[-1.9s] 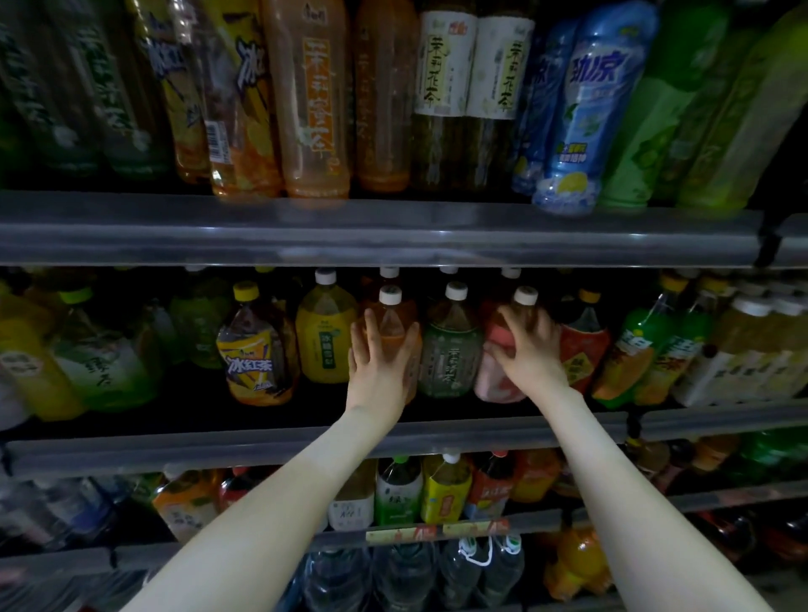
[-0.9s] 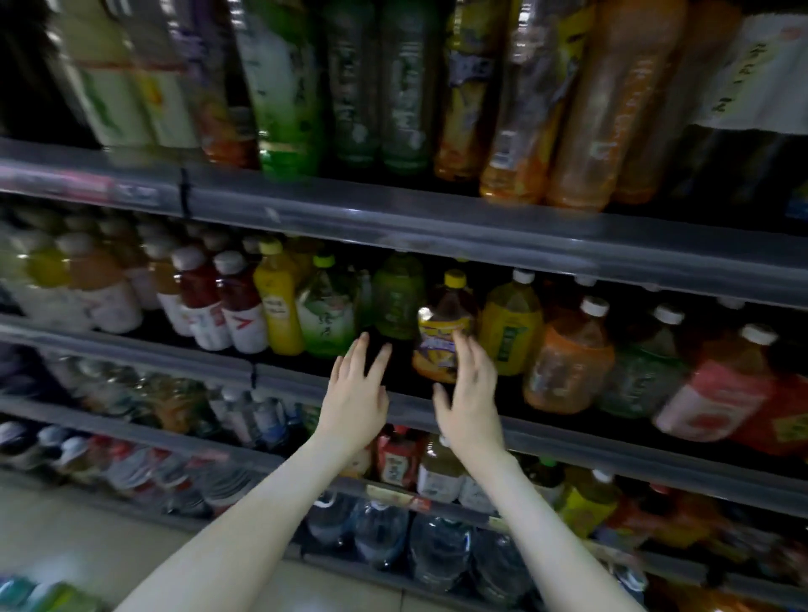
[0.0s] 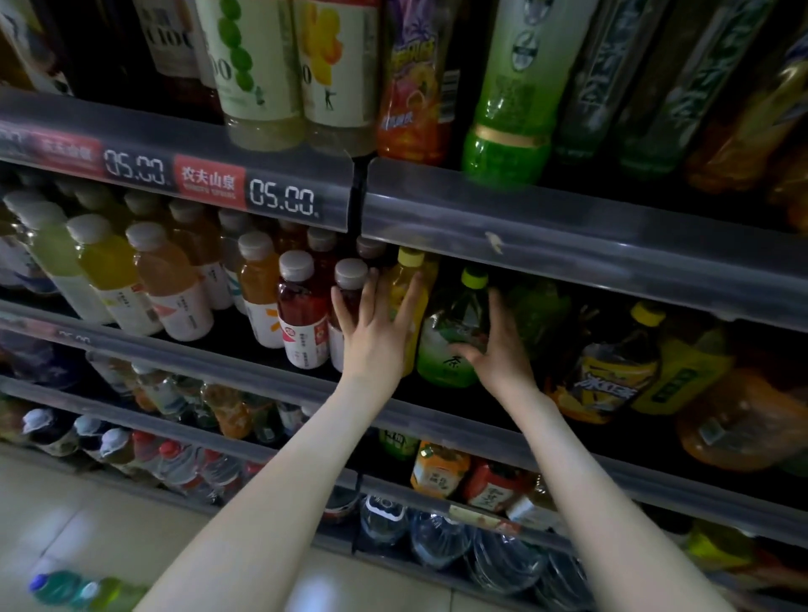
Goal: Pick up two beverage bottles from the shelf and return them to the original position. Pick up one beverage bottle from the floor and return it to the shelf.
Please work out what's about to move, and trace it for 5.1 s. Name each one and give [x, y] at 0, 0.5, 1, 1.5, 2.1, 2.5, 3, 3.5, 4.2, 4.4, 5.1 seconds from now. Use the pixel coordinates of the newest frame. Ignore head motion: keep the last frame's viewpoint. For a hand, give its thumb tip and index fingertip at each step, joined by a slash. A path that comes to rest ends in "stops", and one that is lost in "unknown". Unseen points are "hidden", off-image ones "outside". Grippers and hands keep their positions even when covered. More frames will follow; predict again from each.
wide light-green drink bottle with white cap: hidden outside outside outside outside [567, 508] [546, 398] [528, 350] stops
left hand: [407, 325]/[410, 278] [411, 458]/[422, 416] outside outside outside/[486, 585] [558, 543]/[576, 438] [523, 432]/[521, 359] [516, 349]/[515, 290] [367, 458]/[370, 423] [182, 559]/[186, 521] outside
right hand: [450, 343]/[490, 285] [465, 479]/[471, 448] outside outside outside [595, 521]/[611, 509] [560, 378]/[566, 358] [541, 358]/[542, 295] [398, 459]/[396, 403] [246, 541]/[240, 501] outside

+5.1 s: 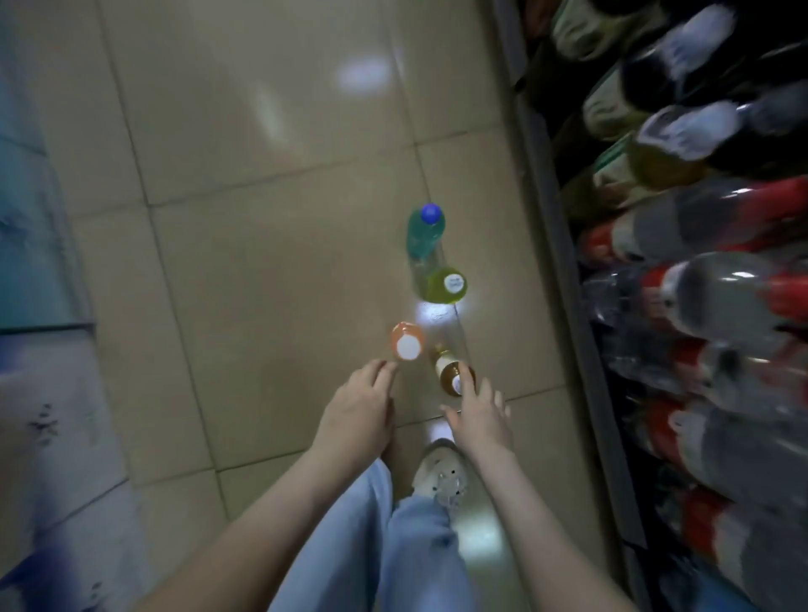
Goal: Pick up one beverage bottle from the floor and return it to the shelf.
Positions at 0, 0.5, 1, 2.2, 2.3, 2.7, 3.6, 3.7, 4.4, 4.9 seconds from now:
amber tea bottle with white label and white cap: [449, 372] [578, 461] hidden hidden hidden hidden hidden hidden hidden hidden
left hand: [380, 414]/[391, 374] [505, 490]/[530, 385] unknown
right hand: [448, 397]/[465, 361] [619, 481]/[651, 481] unknown

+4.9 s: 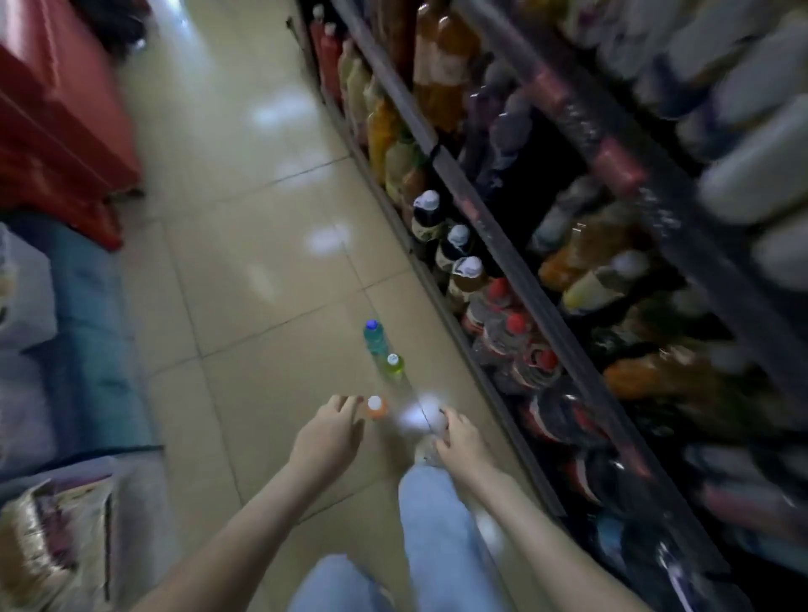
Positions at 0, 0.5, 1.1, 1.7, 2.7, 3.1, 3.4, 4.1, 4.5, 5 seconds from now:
peach-colored juice bottle with white cap: [376, 406] [372, 402] [394, 297] outside hidden hidden hidden hidden hidden hidden
tall lime-green drink bottle with white cap: [394, 367] [394, 367] [394, 367] [394, 367] [394, 367] [394, 367] [394, 367] [394, 367] [390, 365] [446, 341]
left hand: [361, 416]/[359, 393] [344, 397]/[343, 384] [365, 319]/[386, 277] unknown
right hand: [439, 439]/[442, 410] [372, 408]/[369, 392] [395, 280]/[408, 264] unknown

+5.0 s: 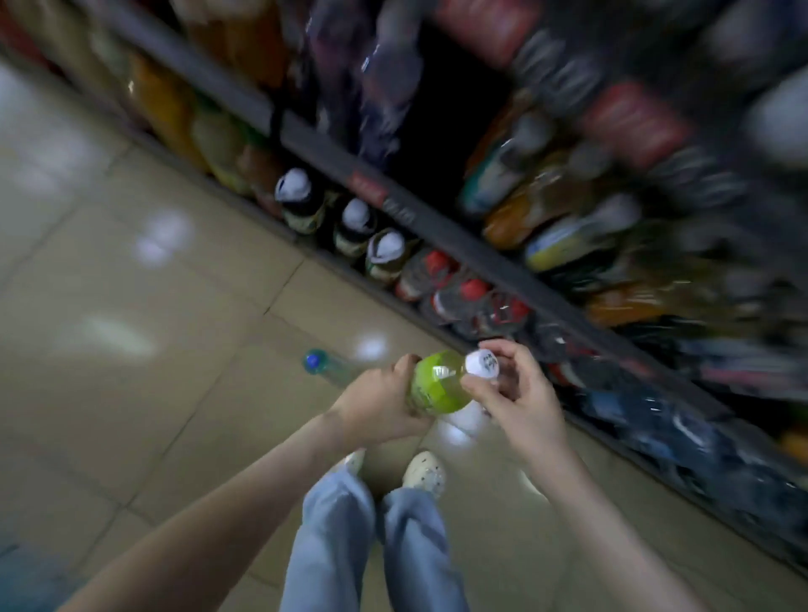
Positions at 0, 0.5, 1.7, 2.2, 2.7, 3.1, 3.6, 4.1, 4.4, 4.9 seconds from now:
tall lime-green drink bottle with white cap: [442, 382] outside hidden hidden hidden hidden hidden hidden hidden hidden
left hand: [435, 409]/[421, 367] outside unknown
right hand: [462, 386]/[476, 356] outside unknown

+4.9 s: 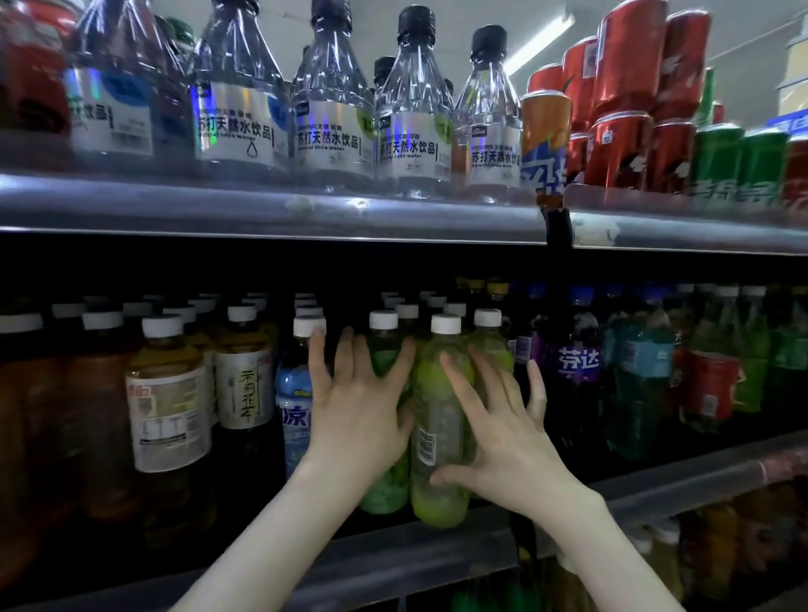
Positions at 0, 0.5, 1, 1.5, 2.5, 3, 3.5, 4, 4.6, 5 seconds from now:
tall lime-green drink bottle with white cap: [442, 423] [430, 409] stops
left hand: [400, 408]/[392, 343] [394, 400]/[389, 335] [365, 443]/[375, 382] outside unknown
right hand: [422, 474]/[445, 347] [412, 468]/[434, 346] [405, 470]/[420, 390] outside unknown

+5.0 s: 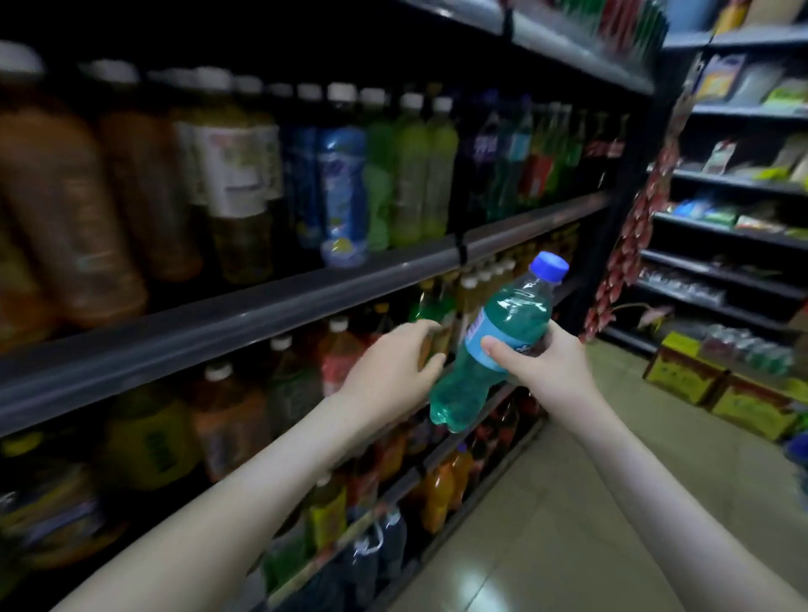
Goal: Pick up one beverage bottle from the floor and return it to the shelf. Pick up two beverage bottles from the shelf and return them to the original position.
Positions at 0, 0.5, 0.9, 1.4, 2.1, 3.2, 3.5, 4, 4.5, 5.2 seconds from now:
teal Fanta bottle with blue cap: [495, 343] [578, 167] [534, 163] [507, 161] [494, 161] [494, 161] hidden hidden hidden hidden
left hand: [448, 342]/[446, 311] [501, 208]/[497, 174] [494, 182]/[481, 139] [490, 181]/[471, 137] [483, 183]/[466, 145] [489, 250]/[474, 240] [408, 431]/[385, 424] outside unknown
right hand: [488, 332]/[503, 314] [570, 165]/[583, 156] [531, 157]/[540, 150] [494, 187]/[519, 133] [486, 193]/[507, 145] [493, 255]/[478, 232] [396, 433]/[371, 418] outside unknown

